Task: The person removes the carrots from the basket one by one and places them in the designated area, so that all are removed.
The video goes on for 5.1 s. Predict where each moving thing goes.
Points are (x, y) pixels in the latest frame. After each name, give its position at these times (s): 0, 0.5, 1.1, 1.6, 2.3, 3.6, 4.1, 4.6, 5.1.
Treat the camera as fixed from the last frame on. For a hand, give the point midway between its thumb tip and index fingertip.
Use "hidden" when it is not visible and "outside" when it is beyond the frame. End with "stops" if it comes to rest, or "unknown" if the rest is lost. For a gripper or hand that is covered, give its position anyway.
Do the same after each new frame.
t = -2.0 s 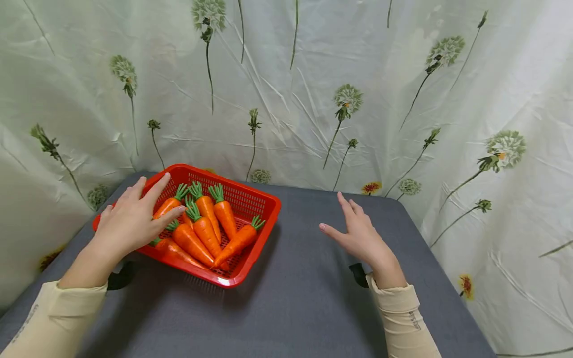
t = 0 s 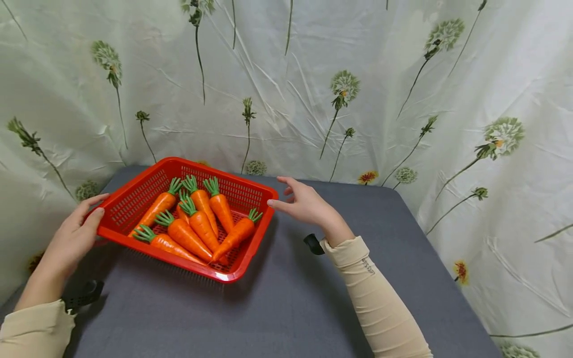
orange toy carrot with green top: (221, 209) (221, 209) (221, 209) (221, 209) (221, 209) (219, 206) (219, 201) (220, 193) (223, 187)
right hand: (269, 190) (248, 189) (225, 194) (221, 201) (215, 203) (214, 202) (214, 195) (216, 186) (219, 180)

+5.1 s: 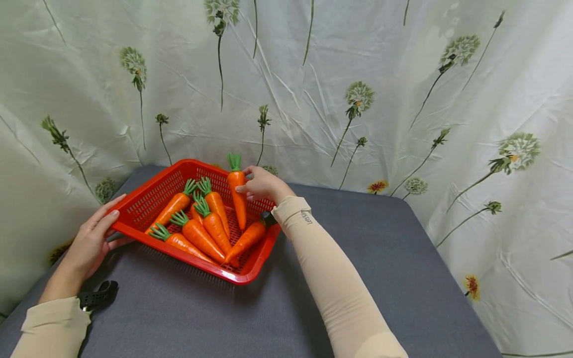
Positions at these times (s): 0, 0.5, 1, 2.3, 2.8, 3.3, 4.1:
orange toy carrot with green top: (238, 190) (238, 185) (250, 182) (287, 184) (297, 191) (304, 202) (309, 220)
right hand: (234, 183) (236, 178) (248, 173) (287, 177) (299, 183) (305, 194) (309, 213)

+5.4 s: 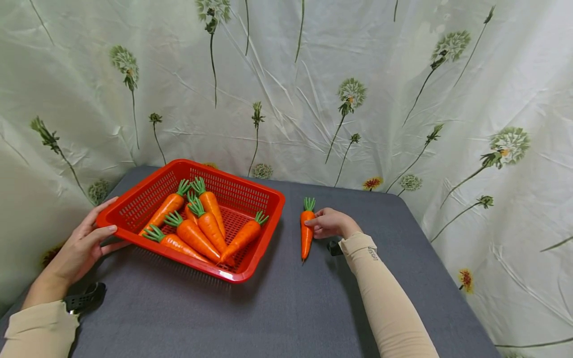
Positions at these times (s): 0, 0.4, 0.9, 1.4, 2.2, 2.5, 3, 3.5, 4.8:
right hand: (305, 225) (305, 224) (309, 220) (310, 221) (315, 215) (317, 207) (305, 189) (280, 185) (242, 216)

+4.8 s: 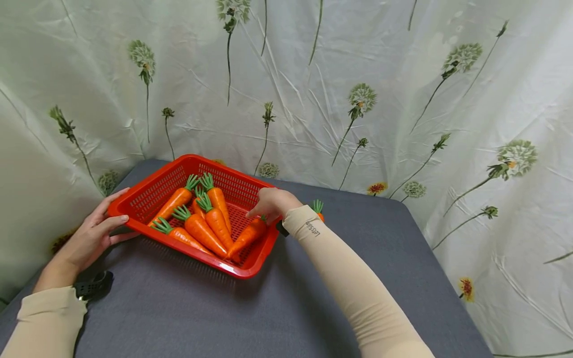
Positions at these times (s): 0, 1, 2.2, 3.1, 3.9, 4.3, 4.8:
orange toy carrot with green top: (250, 234) (245, 233) (239, 236) (231, 235) (228, 229) (228, 228) (228, 223)
right hand: (250, 214) (242, 218) (240, 227) (226, 225) (227, 219) (226, 221) (228, 215)

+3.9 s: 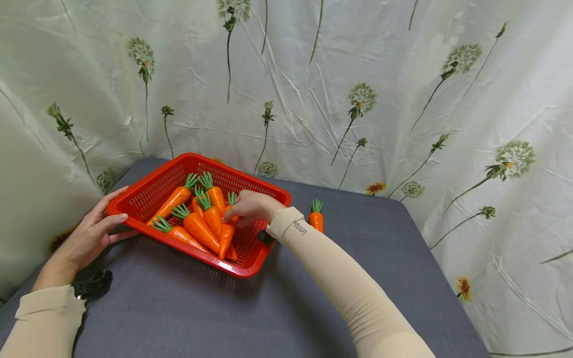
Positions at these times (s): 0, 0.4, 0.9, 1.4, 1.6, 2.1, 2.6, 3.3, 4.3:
orange toy carrot with green top: (227, 228) (228, 227) (227, 222) (231, 211) (234, 206) (245, 200) (255, 195) (265, 192) (290, 194)
right hand: (227, 218) (225, 220) (227, 215) (228, 205) (230, 198) (245, 187) (252, 183) (266, 179) (289, 181)

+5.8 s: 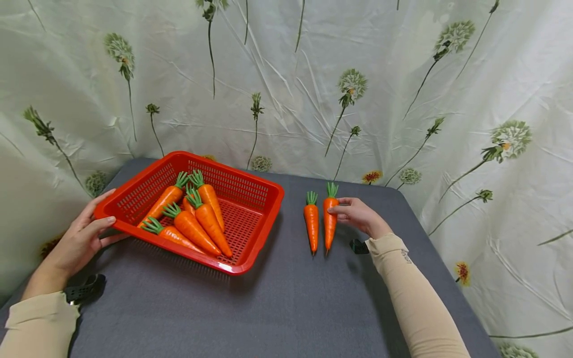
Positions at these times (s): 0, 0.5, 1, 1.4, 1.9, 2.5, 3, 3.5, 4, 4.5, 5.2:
right hand: (330, 206) (328, 213) (326, 216) (325, 217) (326, 215) (326, 216) (325, 214) (326, 213) (326, 208) (325, 199) (299, 183)

